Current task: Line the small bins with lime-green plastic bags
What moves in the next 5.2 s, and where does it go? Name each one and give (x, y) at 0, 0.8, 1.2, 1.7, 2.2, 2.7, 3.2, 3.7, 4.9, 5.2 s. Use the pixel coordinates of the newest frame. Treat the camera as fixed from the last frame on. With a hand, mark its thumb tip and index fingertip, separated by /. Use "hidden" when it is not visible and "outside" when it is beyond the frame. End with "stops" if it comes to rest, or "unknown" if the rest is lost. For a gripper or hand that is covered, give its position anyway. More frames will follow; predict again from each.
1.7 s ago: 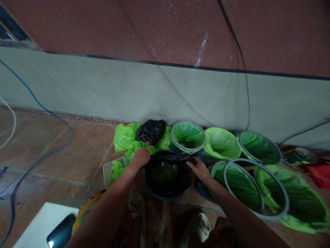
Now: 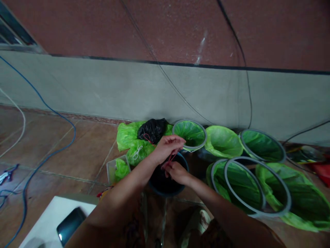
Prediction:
black trash bag with red drawstring: (166, 180) (167, 179) (168, 177) (168, 181) (168, 178) (169, 179) (170, 180) (170, 178) stops
left hand: (184, 142)/(185, 143) (177, 162)/(179, 168) (177, 151)/(178, 154) (184, 173)/(182, 176) (180, 159)/(182, 165) (178, 165)/(180, 165) (179, 157)/(180, 160) (178, 155)/(179, 157) (176, 151)/(175, 157) (181, 163)/(181, 162)
right hand: (164, 166)/(163, 171) (188, 146)/(187, 151) (187, 150)/(186, 148) (183, 152)/(181, 149) (180, 157)/(181, 162) (184, 162)/(183, 166) (179, 161)/(179, 161) (182, 155)/(180, 156) (182, 157)/(180, 160) (178, 156)/(180, 162)

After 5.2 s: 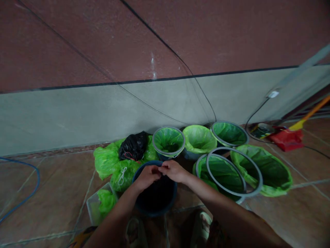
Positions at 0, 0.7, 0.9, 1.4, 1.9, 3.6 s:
left hand: (163, 176)/(163, 175) (160, 168)/(164, 173) (158, 169)/(163, 172) (155, 169)/(157, 176) (155, 169)/(156, 175) (156, 176)/(158, 177)
right hand: (159, 170)/(162, 175) (160, 177)/(153, 170) (159, 176)/(155, 171) (160, 176)/(156, 170) (159, 177)/(156, 175) (157, 176)/(157, 171)

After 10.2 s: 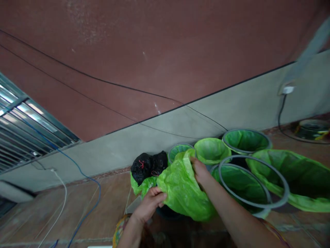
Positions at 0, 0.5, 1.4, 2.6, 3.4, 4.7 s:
lime-green plastic bag: (184, 187) (165, 182) (173, 196) (160, 188) (162, 198) (160, 179)
left hand: (167, 195)/(167, 197) (121, 181)/(123, 186) (148, 182)/(152, 174) (142, 185)/(146, 176) (128, 192)/(130, 186) (123, 203)/(124, 194)
right hand: (185, 154)/(182, 159) (203, 148)/(204, 148) (183, 166)/(179, 166) (173, 183)/(168, 170) (190, 173)/(190, 162) (195, 167)/(192, 159)

